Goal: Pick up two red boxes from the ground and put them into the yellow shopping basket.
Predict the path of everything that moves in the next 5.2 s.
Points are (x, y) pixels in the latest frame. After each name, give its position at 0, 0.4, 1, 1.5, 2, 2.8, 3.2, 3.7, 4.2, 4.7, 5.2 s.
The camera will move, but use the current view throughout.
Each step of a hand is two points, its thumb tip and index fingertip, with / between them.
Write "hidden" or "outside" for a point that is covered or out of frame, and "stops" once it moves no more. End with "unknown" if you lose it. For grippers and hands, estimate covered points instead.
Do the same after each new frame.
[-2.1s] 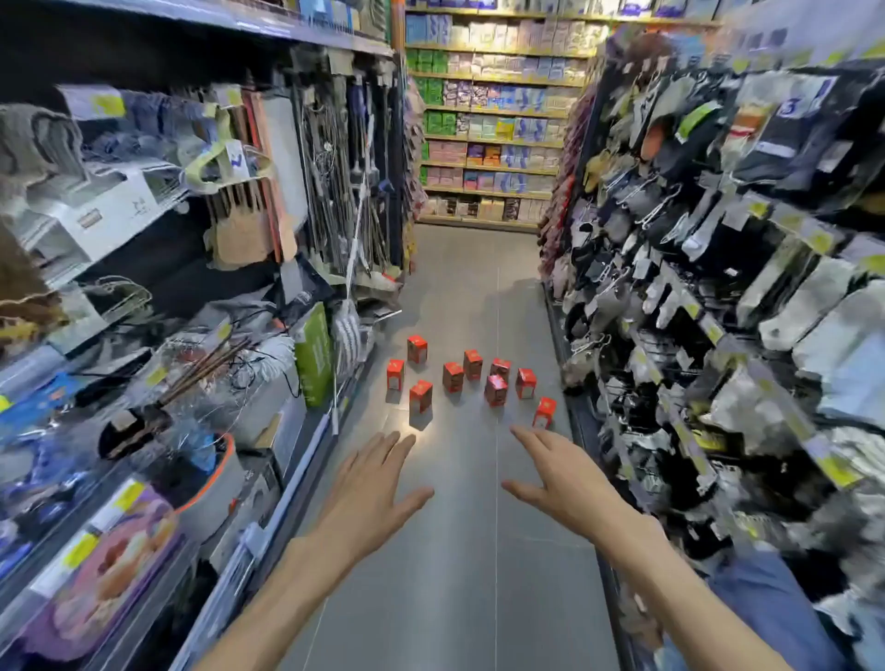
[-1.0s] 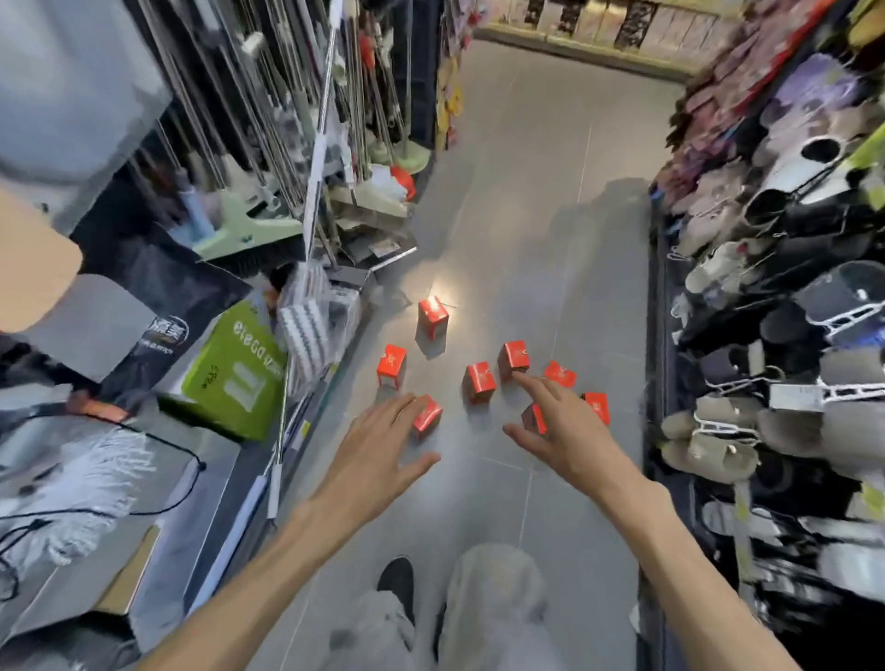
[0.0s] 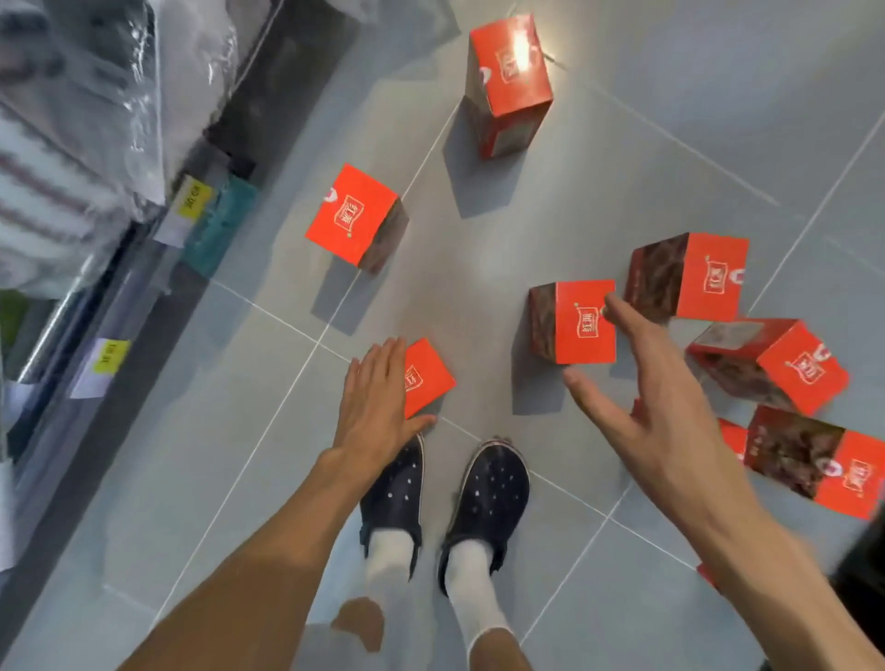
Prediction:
red box: (423, 375) (419, 375) (402, 353) hidden hidden hidden hidden hidden hidden hidden hidden
red box: (573, 322) (573, 322) (583, 298) hidden hidden hidden hidden hidden hidden hidden hidden
left hand: (434, 423)/(403, 343) (430, 415)/(400, 336) (427, 393)/(381, 309) unknown
right hand: (573, 375)/(617, 293) (575, 326)/(636, 280) (558, 300)/(623, 271) unknown

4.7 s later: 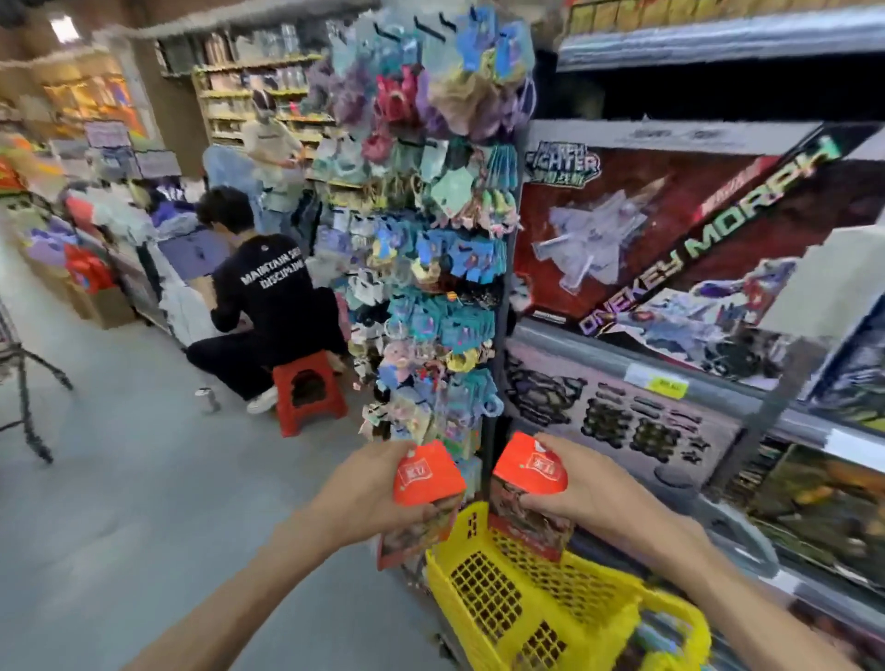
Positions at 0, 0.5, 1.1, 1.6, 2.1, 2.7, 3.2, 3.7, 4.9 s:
red box: (422, 499) (494, 454) (502, 531) (498, 552) (497, 554) (503, 537) hidden hidden hidden
red box: (530, 494) (557, 473) (537, 543) (529, 565) (517, 574) (524, 555) hidden hidden hidden
left hand: (439, 511)/(417, 445) (490, 468)/(506, 426) (490, 541)/(513, 515) (483, 560)/(506, 535) (479, 562)/(502, 536) (496, 556)/(519, 529) (612, 621)/(681, 604) unknown
right hand: (520, 503)/(530, 438) (539, 475)/(582, 443) (513, 547)/(553, 535) (518, 575)/(543, 552) (509, 587)/(528, 556) (525, 577)/(553, 552) (695, 662)/(792, 670) unknown

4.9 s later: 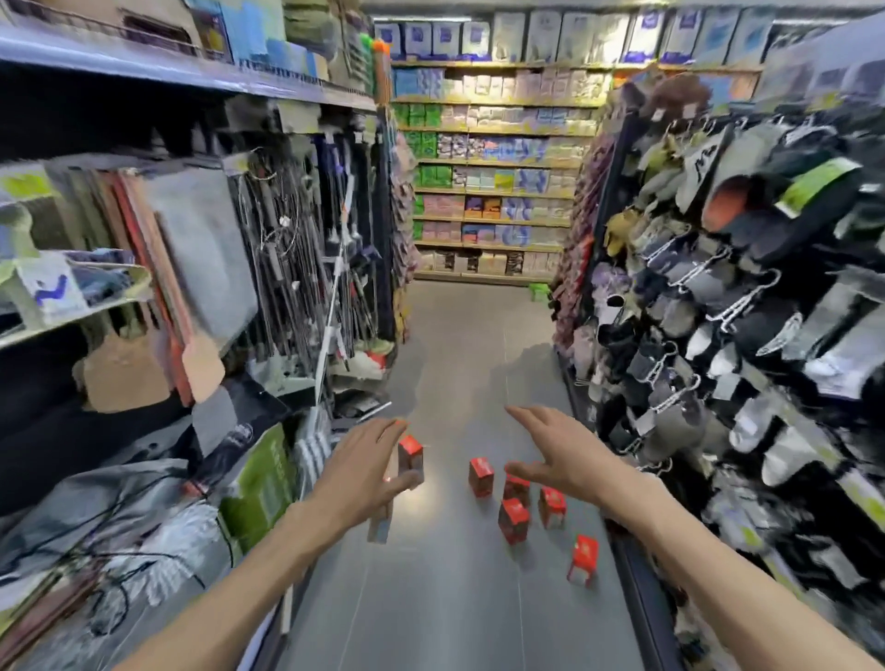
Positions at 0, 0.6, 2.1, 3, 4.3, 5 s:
red box: (380, 509) (380, 509) (383, 499) (377, 484) (323, 333) (467, 668)
red box: (411, 454) (411, 454) (411, 454) (407, 450) (337, 296) (362, 530)
left hand: (420, 472)/(407, 425) (388, 331)/(374, 312) (394, 487)/(370, 479) (385, 470)/(370, 460) (345, 309)/(307, 303) (478, 525)/(478, 615)
right hand: (508, 464)/(510, 403) (431, 312)/(431, 288) (407, 423)/(407, 413) (399, 446)/(408, 438) (353, 286)/(326, 273) (401, 483)/(340, 506)

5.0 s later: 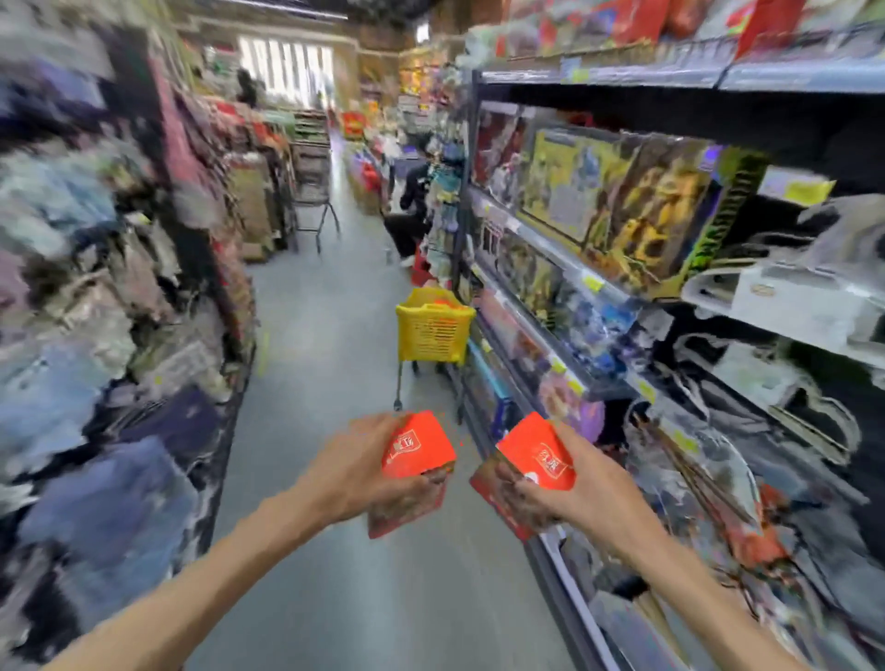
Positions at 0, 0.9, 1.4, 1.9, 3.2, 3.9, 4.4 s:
red box: (412, 472) (286, 256) (299, 202) (361, 190) (437, 270) (431, 282) (430, 285)
red box: (526, 473) (345, 249) (344, 200) (391, 189) (448, 279) (447, 306) (444, 323)
left hand: (433, 483)/(415, 414) (296, 249)/(281, 235) (306, 199)/(302, 187) (363, 190)/(368, 182) (430, 268)/(447, 273) (423, 281)/(440, 282) (422, 284)/(439, 285)
right hand: (519, 486)/(539, 427) (339, 245)/(349, 225) (337, 195)/(349, 185) (385, 185)/(400, 176) (439, 276)/(456, 283) (439, 307)/(455, 306) (437, 324)/(451, 322)

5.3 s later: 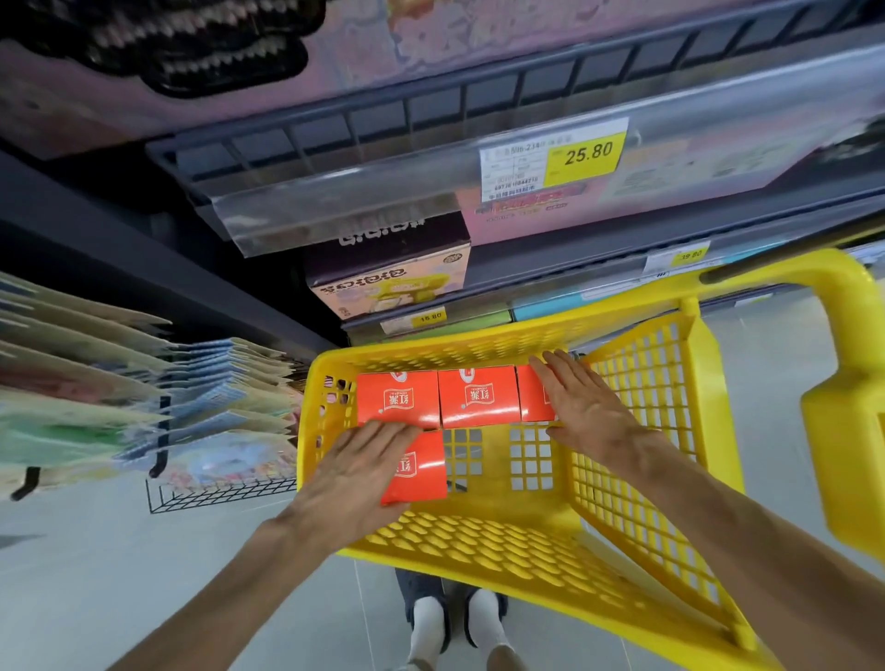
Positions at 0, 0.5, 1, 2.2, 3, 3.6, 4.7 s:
left hand: (409, 513)/(415, 429) (390, 514)/(396, 434) (411, 493)/(405, 415) unknown
right hand: (545, 426)/(537, 349) (548, 424)/(538, 350) (558, 426)/(562, 349) unknown

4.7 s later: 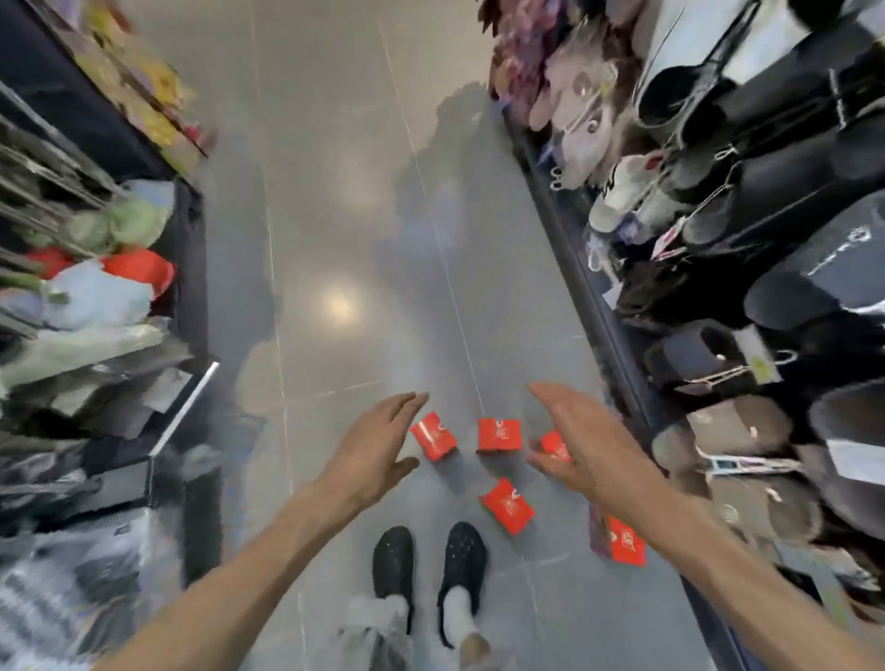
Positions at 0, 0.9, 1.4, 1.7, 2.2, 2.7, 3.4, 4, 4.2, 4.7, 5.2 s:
red box: (434, 437) (433, 445) (415, 449) (408, 446) (427, 351) outside hidden hidden hidden hidden hidden
red box: (499, 436) (499, 436) (490, 435) (490, 427) (548, 353) outside hidden hidden hidden hidden hidden
left hand: (416, 461)/(420, 394) (422, 452)/(435, 425) (418, 462)/(414, 427) (412, 460)/(407, 424) (432, 376)/(433, 310) unknown
right hand: (528, 457)/(538, 386) (487, 459)/(496, 424) (488, 454)/(487, 415) (483, 442)/(493, 410) (532, 365)/(567, 316) unknown

